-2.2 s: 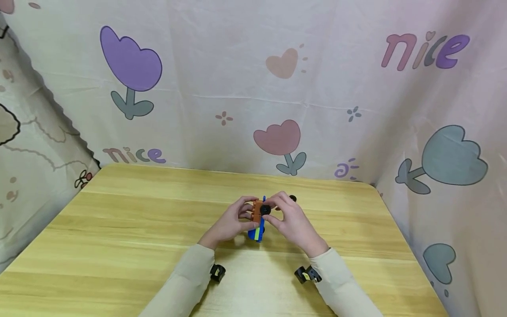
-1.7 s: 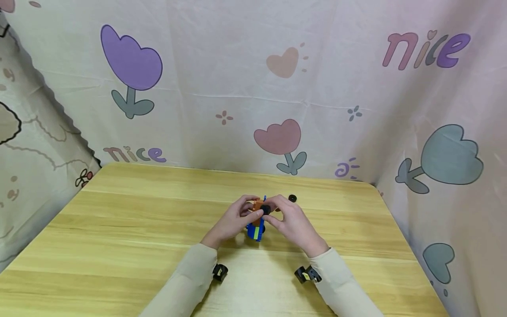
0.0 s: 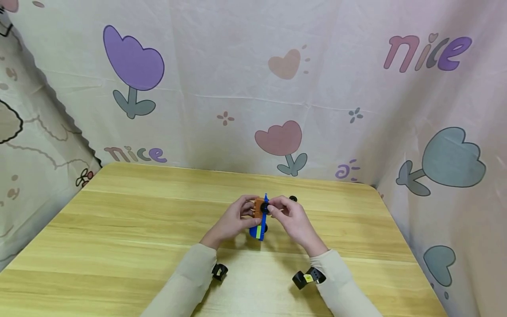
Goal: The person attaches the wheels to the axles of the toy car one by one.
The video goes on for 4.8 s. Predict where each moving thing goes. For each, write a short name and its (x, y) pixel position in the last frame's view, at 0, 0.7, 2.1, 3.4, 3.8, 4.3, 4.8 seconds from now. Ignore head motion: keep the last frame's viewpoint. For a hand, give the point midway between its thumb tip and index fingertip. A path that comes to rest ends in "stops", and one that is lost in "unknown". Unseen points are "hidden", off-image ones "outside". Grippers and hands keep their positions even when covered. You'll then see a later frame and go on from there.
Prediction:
black toy wheel: (293, 199) (293, 199) (293, 200) (296, 202) (298, 203) (300, 208) (299, 208)
right hand: (263, 207) (287, 202) (287, 201) (290, 203) (293, 205) (294, 209) (293, 210)

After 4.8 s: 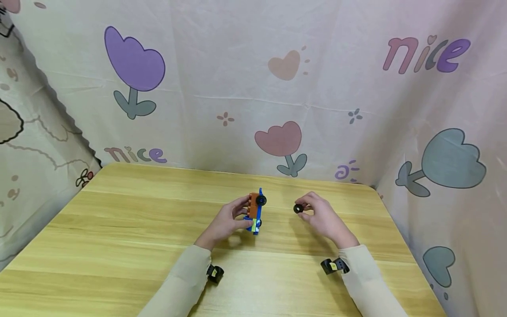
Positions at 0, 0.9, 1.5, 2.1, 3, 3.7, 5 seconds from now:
black toy wheel: (299, 209) (293, 214) (289, 217) (283, 221) (271, 226) (262, 226) (262, 226)
right hand: (293, 211) (287, 218) (284, 221) (277, 225) (264, 230) (256, 230) (256, 225)

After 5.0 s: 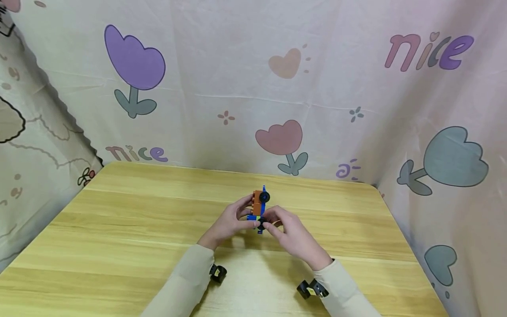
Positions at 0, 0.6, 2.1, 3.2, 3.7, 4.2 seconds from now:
blue and orange toy truck: (258, 209) (259, 209) (263, 214) (266, 222) (264, 224) (267, 218)
black toy wheel: (265, 196) (265, 197) (271, 205) (278, 227) (276, 232) (279, 228)
black toy wheel: (262, 225) (263, 225) (262, 230) (255, 235) (251, 234) (254, 227)
left hand: (253, 208) (254, 209) (254, 214) (258, 222) (257, 222) (249, 215)
right hand: (257, 223) (259, 225) (273, 217) (272, 215) (272, 222) (278, 218)

